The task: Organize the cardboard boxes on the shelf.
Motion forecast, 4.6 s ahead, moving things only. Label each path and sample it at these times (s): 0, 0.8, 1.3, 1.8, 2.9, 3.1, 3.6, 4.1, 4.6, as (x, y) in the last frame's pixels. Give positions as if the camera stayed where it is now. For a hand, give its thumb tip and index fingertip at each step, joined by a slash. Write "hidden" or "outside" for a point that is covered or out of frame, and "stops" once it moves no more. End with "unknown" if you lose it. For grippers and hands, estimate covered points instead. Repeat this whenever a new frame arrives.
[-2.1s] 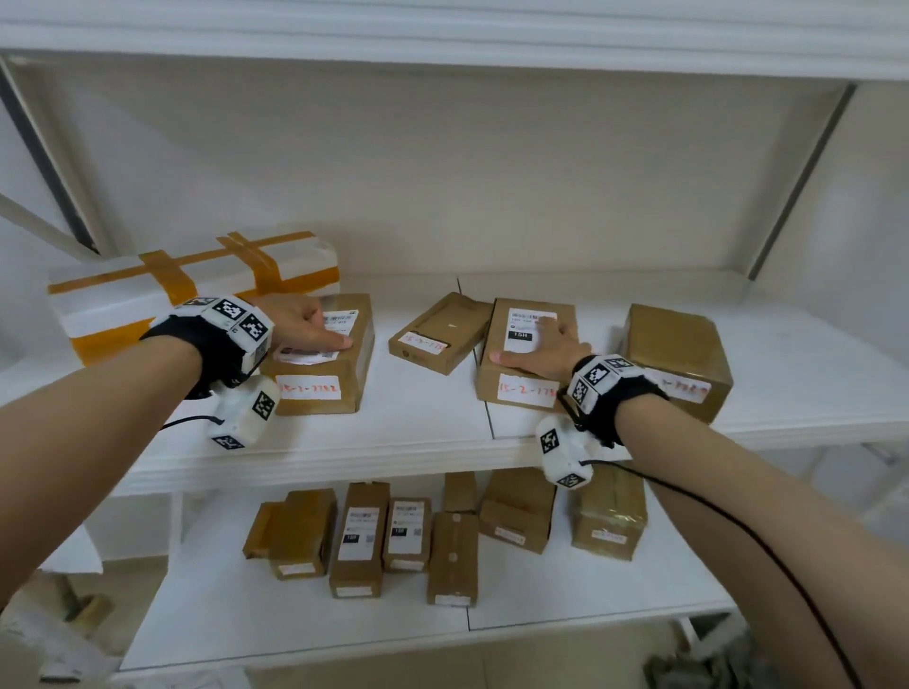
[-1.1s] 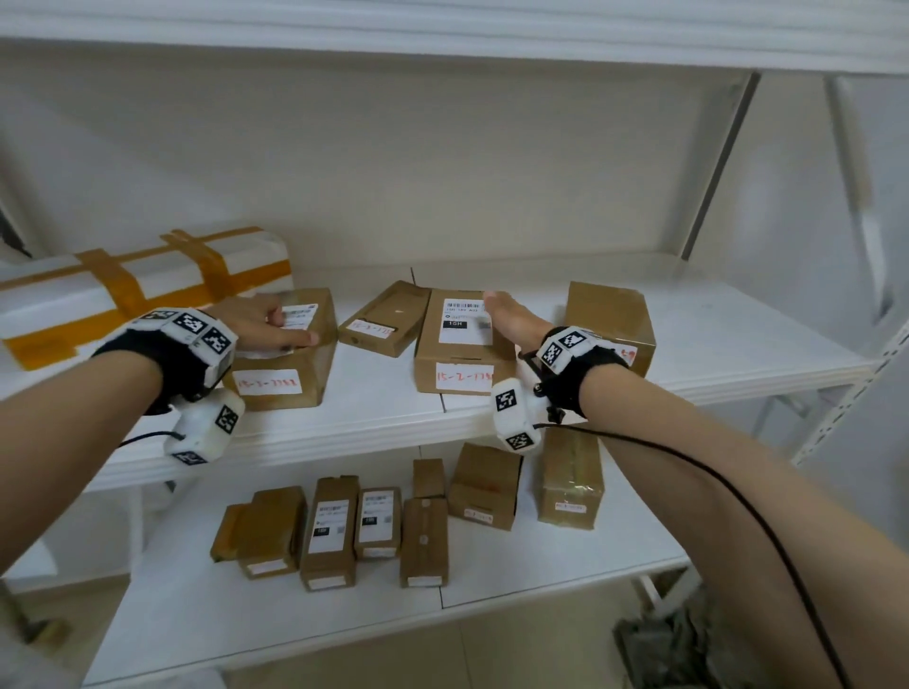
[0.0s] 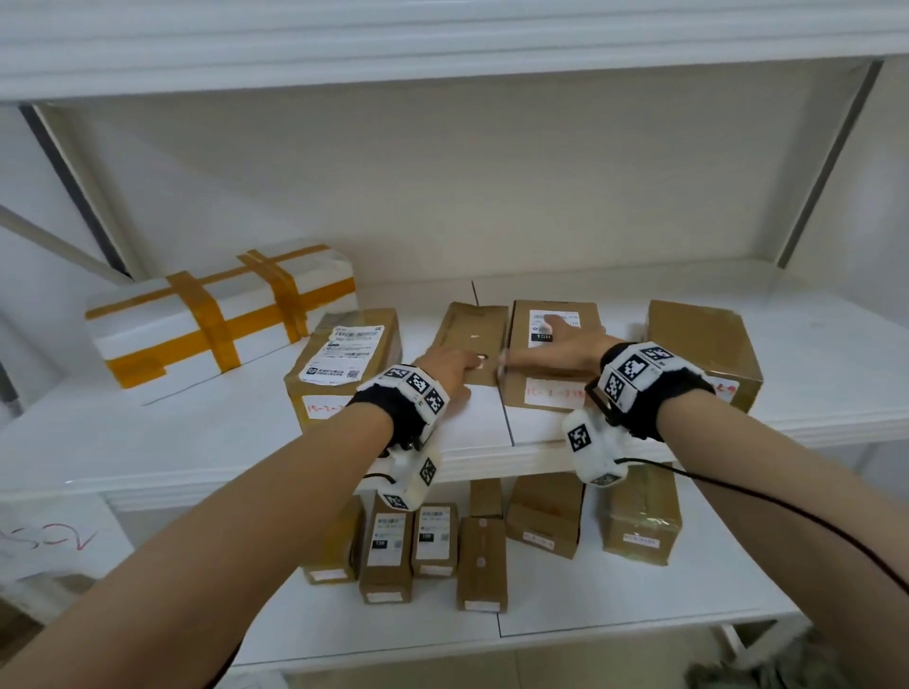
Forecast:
cardboard box with crumpled shipping label: (345, 368) (350, 373) (285, 386) (290, 380) (289, 394) (289, 394) (289, 394) (279, 387) (284, 380)
flat thin cardboard box: (470, 341) (489, 338) stops
wide cardboard box with black-and-white shipping label: (552, 354) (549, 298) (372, 322) (394, 367) (354, 411) (354, 411) (354, 411) (390, 371) (388, 369)
left hand: (460, 387)/(475, 360) (373, 369)/(354, 327) (313, 380)/(286, 343) (299, 409)/(273, 349) outside outside (64, 539)/(79, 527) (249, 419)/(272, 358) (300, 408)/(314, 351)
right hand: (507, 358)/(552, 319) (498, 311)/(569, 267) (341, 312)/(411, 291) (347, 380)/(410, 334) outside/(1, 541) outside (190, 488)/(203, 502) (442, 395)/(426, 365) (457, 371)/(423, 369)

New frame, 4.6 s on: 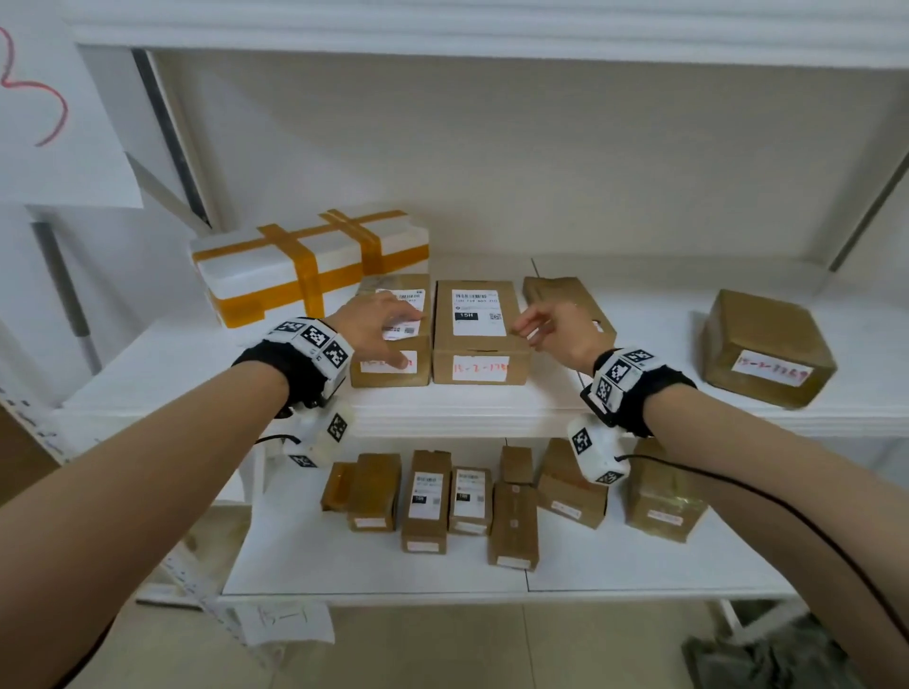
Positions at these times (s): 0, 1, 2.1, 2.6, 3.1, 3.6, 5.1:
cardboard box with crumpled shipping label: (393, 331) (401, 332) (526, 340) (526, 340) (526, 340) (509, 326) hidden
wide cardboard box with black-and-white shipping label: (479, 331) (498, 326) (513, 228) (391, 267) (400, 322) (407, 336) hidden
left hand: (410, 357)/(419, 307) (408, 356)/(409, 318) (424, 233)/(441, 249) (360, 265)/(366, 263) (373, 307)/(379, 316) (383, 326)/(363, 339) (378, 520)/(390, 534)
right hand: (547, 337)/(517, 333) (458, 346)/(515, 314) (475, 261)/(531, 234) (564, 252)/(542, 262) (535, 317)/(533, 316) (523, 351)/(543, 306) (546, 543)/(526, 539)

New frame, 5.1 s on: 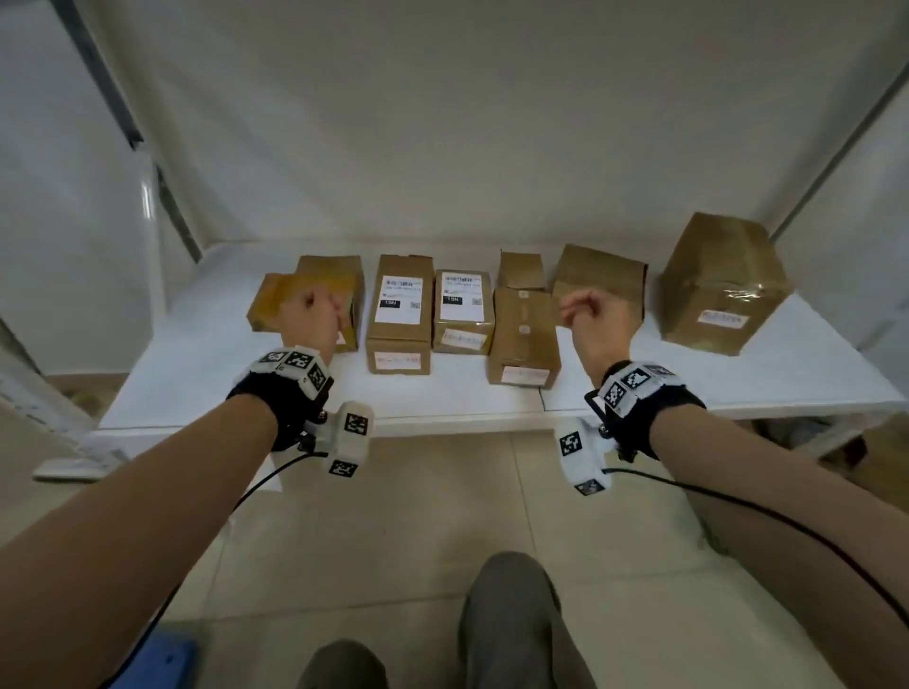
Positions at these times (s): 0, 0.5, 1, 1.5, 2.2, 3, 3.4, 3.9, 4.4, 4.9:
long cardboard box with shipping label: (401, 313) (403, 321) (401, 327) (398, 281) outside outside outside outside outside outside
left hand: (322, 294)/(341, 310) (431, 339)/(400, 320) (437, 336)/(366, 303) (459, 199)/(358, 255) unknown
right hand: (585, 318)/(559, 308) (528, 357)/(517, 344) (505, 360)/(504, 348) (439, 196)/(454, 259) unknown

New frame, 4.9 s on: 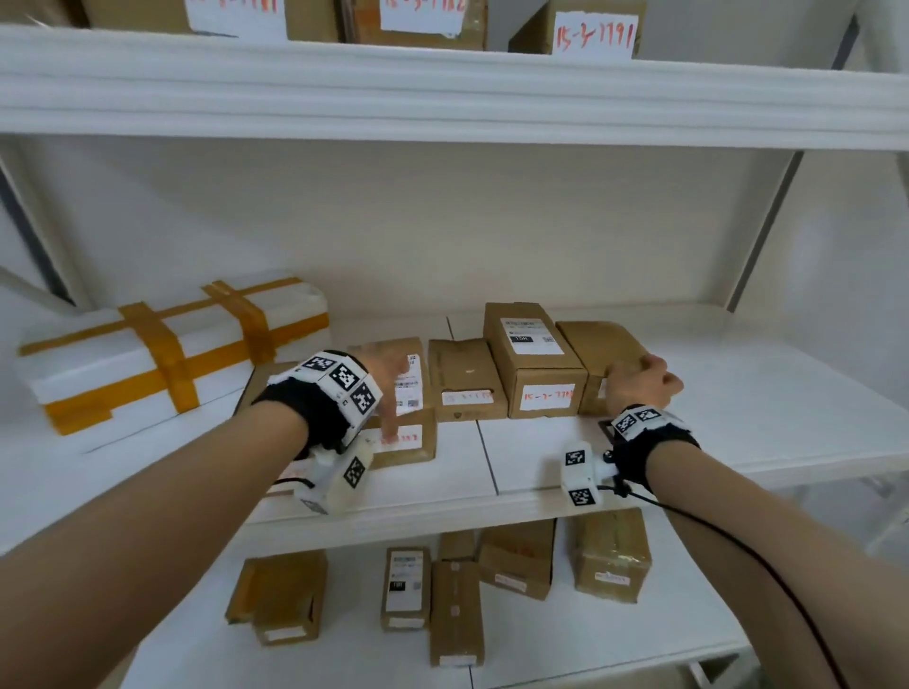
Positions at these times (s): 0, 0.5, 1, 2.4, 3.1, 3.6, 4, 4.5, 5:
cardboard box with crumpled shipping label: (402, 401) (399, 364) (398, 345) (431, 338) (446, 336) (446, 336) (446, 336) hidden hidden
wide cardboard box with black-and-white shipping label: (270, 419) (270, 419) (270, 419) (359, 369) (371, 361) (371, 361) (371, 361) hidden hidden
squat tape-wrapped cardboard box: (606, 364) (593, 350) (584, 332) (624, 333) (624, 333) (624, 333) (624, 333) hidden hidden
small cardboard box with shipping label: (406, 588) (406, 588) (406, 588) (406, 588) (406, 588) (406, 588) (406, 588) (406, 588) (403, 607)
left hand: (390, 434)/(398, 363) (396, 383)/(398, 330) (394, 362)/(358, 301) (357, 397)/(361, 353) (336, 401)/(342, 400) (313, 589)/(275, 636) (303, 620)/(294, 653) (334, 659)/(340, 643) (402, 628)/(411, 586)
right hand: (618, 367)/(641, 362) (602, 346)/(624, 343) (594, 344)/(617, 322) (425, 357)/(395, 331) (412, 420)/(401, 393) (368, 557)/(363, 577) (424, 604)/(408, 607) (437, 626)/(432, 616) (448, 610)/(453, 602)

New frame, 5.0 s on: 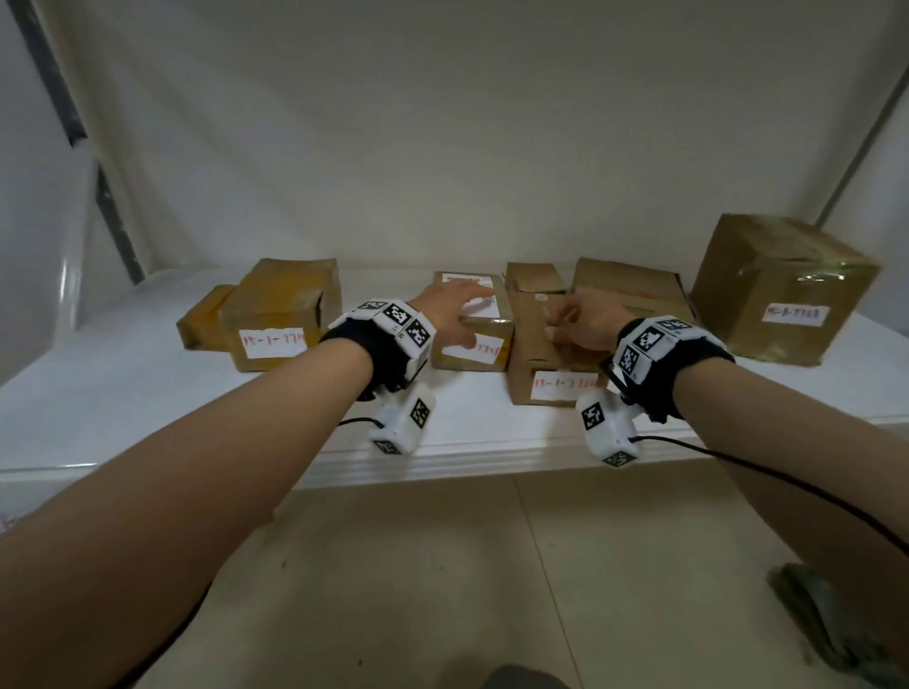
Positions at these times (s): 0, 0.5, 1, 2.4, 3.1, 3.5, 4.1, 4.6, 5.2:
cardboard box with yellow tape and handwritten label: (283, 313) (283, 313) (283, 313) (238, 343) (258, 340) (273, 324) (298, 283) stops
small cardboard box with shipping label: (472, 321) (428, 339) (407, 337) (407, 337) (427, 336) (442, 322) (439, 285) stops
long narrow cardboard box with clear tape: (548, 349) (517, 363) (503, 364) (295, 266) (348, 354) (363, 338) (376, 293) stops
left hand: (473, 342)/(487, 289) (426, 353)/(445, 316) (352, 295)/(372, 285) (269, 340)/(197, 304) (321, 342)/(263, 314) (345, 349)/(287, 310) (363, 299)/(316, 267) (371, 299)/(319, 266) (366, 309)/(318, 273)
right hand: (545, 332)/(551, 326) (542, 346)/(525, 332) (441, 355)/(503, 328) (264, 257)/(334, 240) (379, 309)/(412, 303) (405, 359)/(430, 315) (406, 305)/(427, 278) (415, 296)/(431, 258) (525, 294)/(526, 285)

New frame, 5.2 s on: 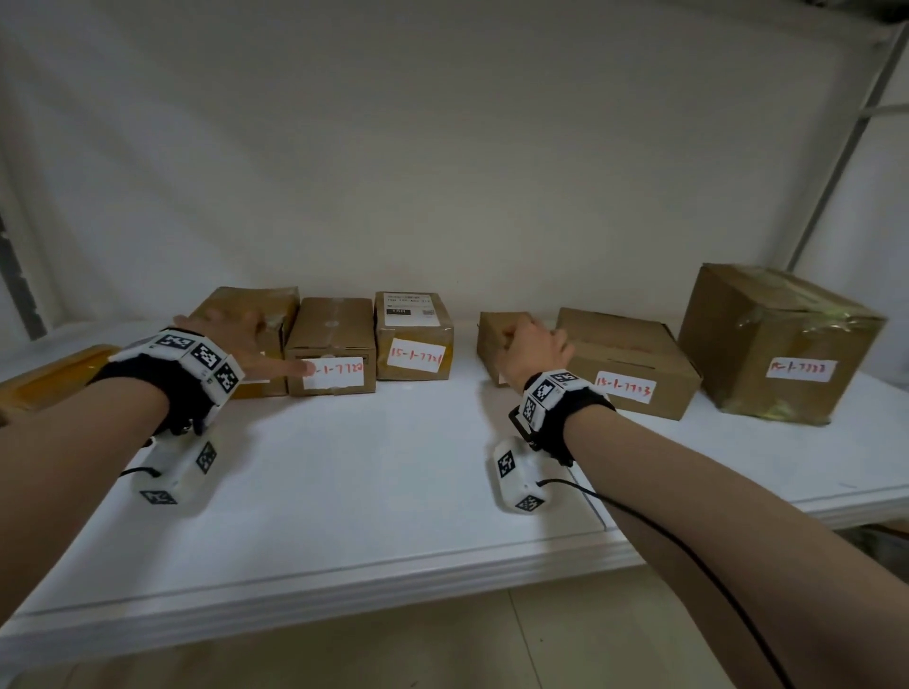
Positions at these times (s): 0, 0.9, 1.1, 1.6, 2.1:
tiny cardboard box: (506, 345) (476, 340) stops
wide plain cardboard box with handwritten label: (629, 362) (645, 364) (615, 356) (550, 337) (564, 323)
left hand: (319, 370)/(262, 326) (316, 366)/(261, 318) (318, 367)/(264, 319) (317, 372)/(262, 315) (309, 356)/(251, 292)
right hand: (507, 348)/(507, 338) (553, 335)/(572, 315) (612, 354)/(644, 365) (569, 342)/(562, 337) (519, 341)/(511, 337)

